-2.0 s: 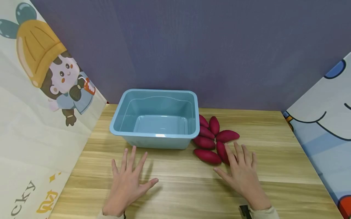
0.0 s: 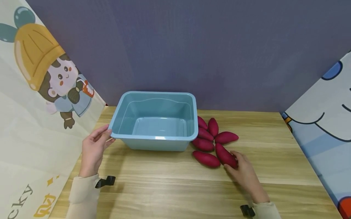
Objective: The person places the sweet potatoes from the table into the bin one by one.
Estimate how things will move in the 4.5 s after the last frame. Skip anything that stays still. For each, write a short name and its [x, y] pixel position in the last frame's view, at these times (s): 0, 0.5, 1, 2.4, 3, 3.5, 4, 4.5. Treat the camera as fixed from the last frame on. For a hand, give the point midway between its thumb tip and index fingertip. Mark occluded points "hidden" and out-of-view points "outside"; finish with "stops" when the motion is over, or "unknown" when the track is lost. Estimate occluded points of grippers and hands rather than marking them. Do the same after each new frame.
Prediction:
purple-red sweet potato: [226, 156] [226, 156] [225, 145] [162, 90] [151, 109] [154, 120] [135, 124] [135, 124]
right hand: [231, 159] [230, 159] [231, 149] [166, 90] [155, 109] [157, 119] [154, 115] [162, 103]

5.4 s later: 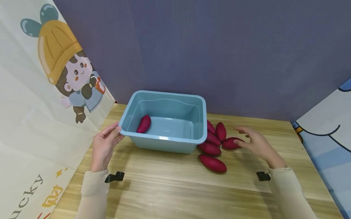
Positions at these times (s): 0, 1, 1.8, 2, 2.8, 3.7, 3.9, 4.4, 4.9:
purple-red sweet potato: [233, 144] [233, 145] [234, 143] [236, 138] [223, 108] [164, 95] [162, 102] [166, 122] [170, 126]
right hand: [236, 134] [242, 144] [243, 145] [245, 140] [232, 109] [170, 94] [167, 101] [171, 118] [169, 111]

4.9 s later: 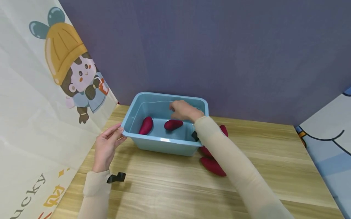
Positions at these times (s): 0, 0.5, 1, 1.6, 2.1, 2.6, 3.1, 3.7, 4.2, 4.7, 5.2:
purple-red sweet potato: [213, 167] [213, 167] [213, 167] [213, 167] [215, 166] [215, 165] [218, 164] [234, 140] [219, 112] [179, 93] [163, 109]
right hand: [171, 113] [189, 108] [220, 132] [223, 165] [223, 168] [222, 167] [226, 165] [243, 142] [228, 113] [186, 93] [166, 107]

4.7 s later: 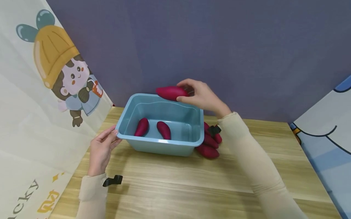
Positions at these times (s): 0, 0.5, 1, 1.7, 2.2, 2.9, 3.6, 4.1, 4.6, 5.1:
purple-red sweet potato: [172, 93] [157, 110] [159, 121] hidden hidden hidden hidden hidden hidden hidden
purple-red sweet potato: [207, 151] [207, 151] [207, 151] [207, 151] [207, 151] [207, 151] [205, 154] [206, 155] [207, 155] [214, 147]
right hand: [179, 93] [161, 108] [160, 118] [167, 104] [201, 119] [216, 150] [214, 155] [213, 156] [215, 157] [223, 150]

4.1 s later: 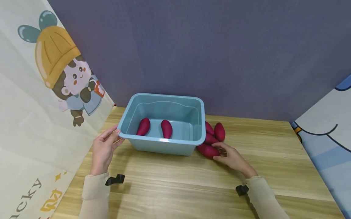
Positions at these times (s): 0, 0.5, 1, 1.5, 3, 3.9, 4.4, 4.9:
purple-red sweet potato: [208, 151] [210, 151] [217, 144] [224, 128] [154, 111] [163, 132] stops
right hand: [215, 152] [216, 153] [224, 147] [234, 131] [158, 110] [163, 111] [182, 107] [212, 121]

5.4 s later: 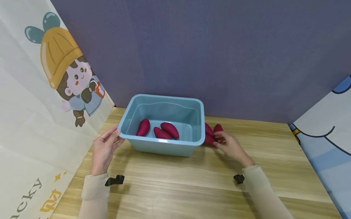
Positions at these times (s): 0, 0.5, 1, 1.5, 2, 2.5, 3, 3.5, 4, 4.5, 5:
purple-red sweet potato: [210, 141] [210, 141] [210, 140] [210, 140] [211, 139] [218, 129] [222, 111] [189, 89] [158, 99] [163, 128] [160, 126]
right hand: [216, 139] [215, 143] [215, 143] [216, 143] [219, 142] [229, 132] [233, 113] [201, 89] [168, 98] [167, 122] [168, 111]

